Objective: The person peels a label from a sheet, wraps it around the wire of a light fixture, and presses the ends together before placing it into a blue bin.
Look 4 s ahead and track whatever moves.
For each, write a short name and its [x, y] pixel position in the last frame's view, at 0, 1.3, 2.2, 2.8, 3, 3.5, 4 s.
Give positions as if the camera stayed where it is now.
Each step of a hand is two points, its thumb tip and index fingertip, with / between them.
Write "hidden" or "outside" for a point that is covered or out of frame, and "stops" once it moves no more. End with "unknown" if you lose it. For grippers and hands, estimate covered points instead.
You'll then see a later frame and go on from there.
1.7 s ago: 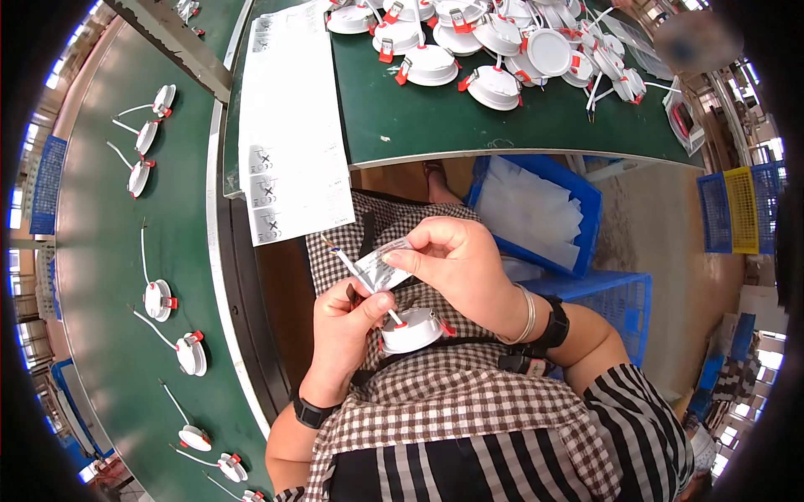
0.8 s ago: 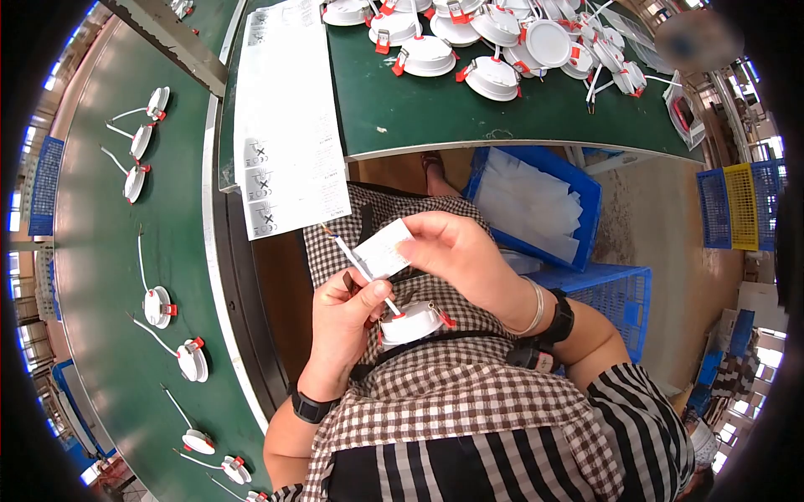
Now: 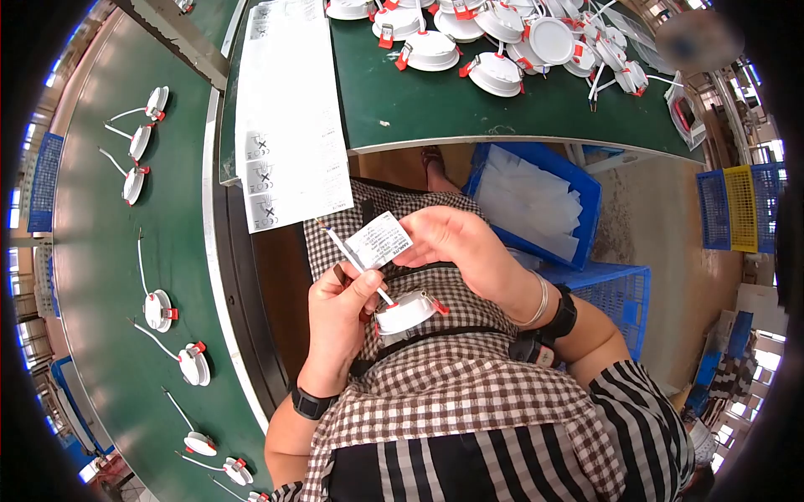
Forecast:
white round light fixture with red clips: [404, 314] [406, 297] [404, 287] [403, 275] [402, 270] [396, 264] [382, 246]
silver printed label: [377, 241] [381, 224] [389, 215] [379, 201] [377, 196] [372, 193] [348, 169]
small red-handled blade tool: [340, 275] [343, 257] [346, 251] [336, 236] [337, 231] [333, 226] [318, 210]
left hand: [375, 271]/[369, 281] [375, 252]/[370, 262] [384, 243]/[376, 254] [372, 230]/[367, 242] [372, 224]/[367, 235] [368, 219]/[361, 232] [350, 195]/[346, 212]
right hand: [420, 214]/[394, 229] [436, 175]/[397, 206] [366, 214]/[365, 216] [411, 172]/[393, 188] [408, 185]/[397, 185] [440, 143]/[428, 156] [387, 223]/[395, 212]

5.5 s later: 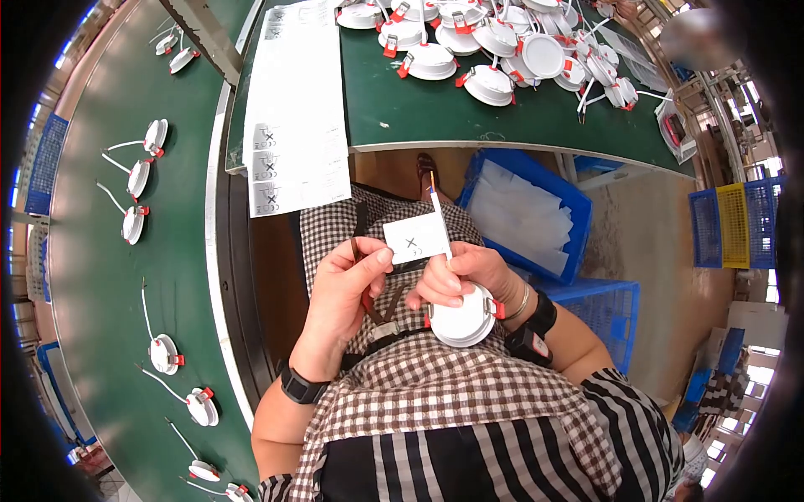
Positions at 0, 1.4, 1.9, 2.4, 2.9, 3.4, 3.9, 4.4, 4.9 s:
silver printed label: hidden hidden [260, 88] [260, 88] [256, 81] [314, 166] [164, 205] [167, 250] [127, 272]
small red-handled blade tool: [364, 291] hidden [227, 170] [244, 109] [248, 106] [221, 147] [193, 200] [169, 265] [156, 326]
left hand: [381, 251]/[386, 250] [260, 211]/[274, 206] [239, 159]/[229, 155] [241, 114]/[236, 112] [248, 110]/[237, 112] [313, 228]/[296, 223] [196, 248]/[162, 261] [187, 257]/[165, 237] [156, 301]/[146, 305]
right hand: [447, 261]/[469, 287] [534, 226]/[521, 227] [284, 109]/[271, 82] [273, 122]/[262, 87] [275, 117]/[265, 86] [273, 67]/[276, 76] [233, 210]/[223, 178] [220, 220]/[223, 215] [124, 154]/[129, 145]

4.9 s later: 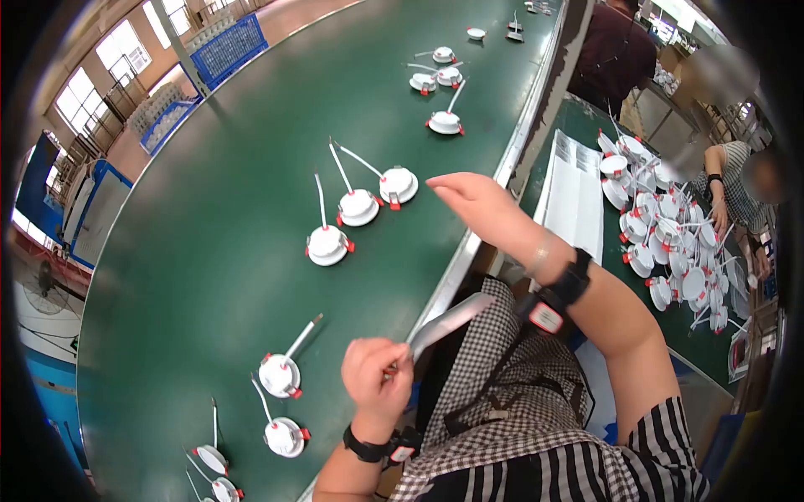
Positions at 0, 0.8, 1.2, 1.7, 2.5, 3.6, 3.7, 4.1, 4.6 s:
white round light fixture with red clips: [398, 186] [447, 251] [555, 399] [578, 407] [565, 406] [565, 403] [565, 402] [564, 399] [569, 388]
silver printed label: [450, 321] [493, 326] [616, 384] [663, 352] [604, 360] [603, 354] [605, 353] [607, 349] [600, 340]
small red-handled blade tool: [391, 370] [405, 357] [481, 355] [579, 342] [551, 361] [546, 356] [547, 356] [553, 354] [551, 348]
left hand: [402, 347]/[400, 348] [426, 348]/[426, 347] [564, 374]/[561, 372] [594, 349]/[591, 347] [566, 362]/[560, 368] [563, 356]/[558, 359] [563, 356]/[558, 359] [569, 355]/[563, 359] [565, 349]/[561, 352]
right hand: [442, 190]/[436, 181] [437, 220]/[430, 214] [560, 379]/[548, 373] [604, 376]/[596, 360] [585, 378]/[575, 368] [588, 370]/[574, 366] [589, 368]/[575, 363] [589, 355]/[575, 364] [595, 353]/[613, 330]

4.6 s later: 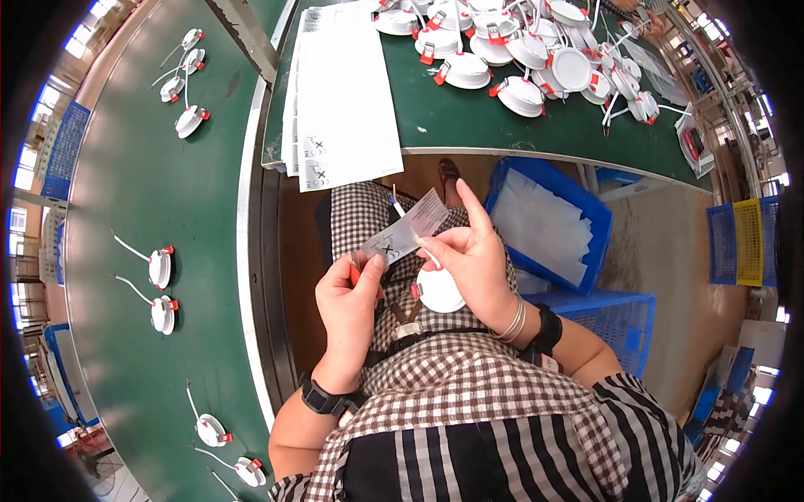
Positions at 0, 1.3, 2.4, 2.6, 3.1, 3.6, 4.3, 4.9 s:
white round light fixture with red clips: [441, 287] [426, 295] [419, 279] [428, 267] [432, 273] [437, 289] [429, 289] [430, 284]
silver printed label: [404, 230] [390, 240] [382, 232] [386, 237] [483, 259] [415, 220] stops
small red-handled blade tool: [356, 266] [351, 270] [337, 268] [340, 268] [425, 312] [342, 266] [343, 252] [340, 249]
left hand: [377, 258]/[377, 262] [375, 256]/[357, 232] [366, 252]/[347, 237] [369, 252]/[365, 254] [438, 296]/[439, 289] [363, 243]/[356, 246] [369, 238]/[366, 246] [365, 235]/[360, 242]
right hand: [427, 242]/[456, 191] [409, 252]/[403, 234] [408, 245]/[408, 208] [416, 243]/[418, 196] [415, 236]/[414, 219] [422, 241]/[417, 233] [418, 242]/[405, 236] [420, 233]/[405, 236]

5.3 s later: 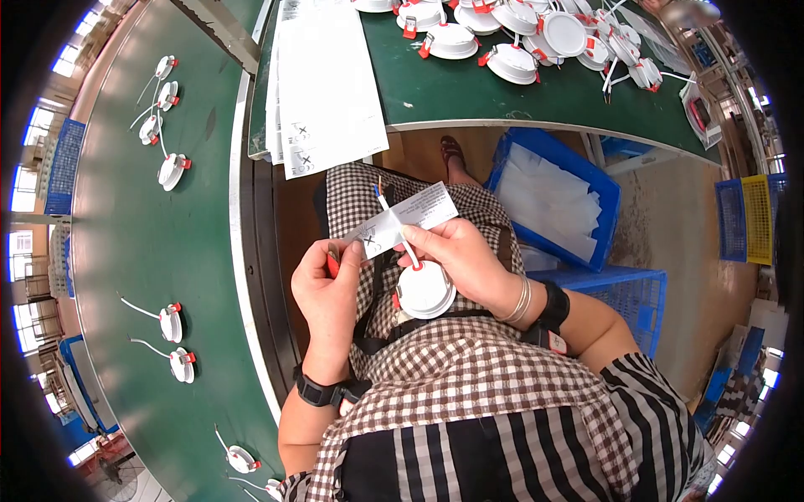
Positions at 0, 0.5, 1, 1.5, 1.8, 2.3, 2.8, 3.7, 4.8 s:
white round light fixture with red clips: [425, 291] [430, 275] [437, 249] [436, 266] [435, 270] [432, 269] [430, 272] stops
silver printed label: [401, 221] [401, 210] [392, 215] [402, 211] [401, 213] [404, 215] [406, 216] [409, 220] [405, 205]
small red-handled blade tool: [333, 262] [334, 258] [340, 246] [332, 248] [329, 254] [330, 252] [331, 252] [339, 253] hidden
left hand: [356, 245]/[352, 253] [356, 239]/[354, 246] [363, 228]/[362, 231] [355, 232]/[317, 195] [350, 237]/[303, 197] [348, 238]/[300, 201] [350, 239]/[303, 203] [357, 240]/[316, 209] [324, 221]/[339, 224]
right hand: [406, 231]/[396, 240] [406, 216]/[426, 176] [409, 218]/[409, 200] [389, 222]/[383, 212] [384, 219]/[378, 220] [381, 219]/[375, 220] [380, 219]/[375, 219] [383, 223]/[379, 219] [386, 204]/[383, 208]

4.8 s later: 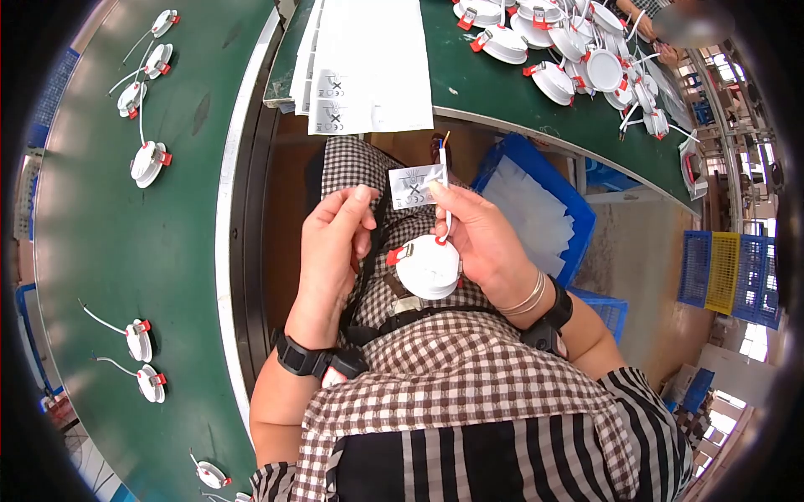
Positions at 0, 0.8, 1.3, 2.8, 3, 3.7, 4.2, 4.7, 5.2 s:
white round light fixture with red clips: [428, 266] [421, 276] [417, 279] [96, 249] stops
silver printed label: [416, 186] [399, 197] [392, 200] [106, 296] stops
silver printed label: hidden hidden hidden [376, 62] [376, 62] [349, 58] [366, 46] [363, 128] [318, 177]
small red-handled blade tool: hidden hidden hidden hidden [275, 136] [321, 62] [310, 103] [296, 179] hidden
left hand: [360, 188]/[373, 195] [353, 184]/[366, 195] [362, 167]/[363, 177] [160, 225]/[171, 217] [264, 143]/[270, 133] [316, 66]/[306, 68] [358, 77]/[342, 75] [329, 166]/[296, 167] [262, 189]/[234, 187]
right hand: [438, 185]/[427, 188] [442, 182]/[429, 190] [433, 187]/[422, 190] [412, 133]/[400, 118] [377, 92]/[370, 61] [357, 87]/[348, 52] [353, 38]/[352, 40] [377, 95]/[372, 79] [341, 168]/[350, 165]

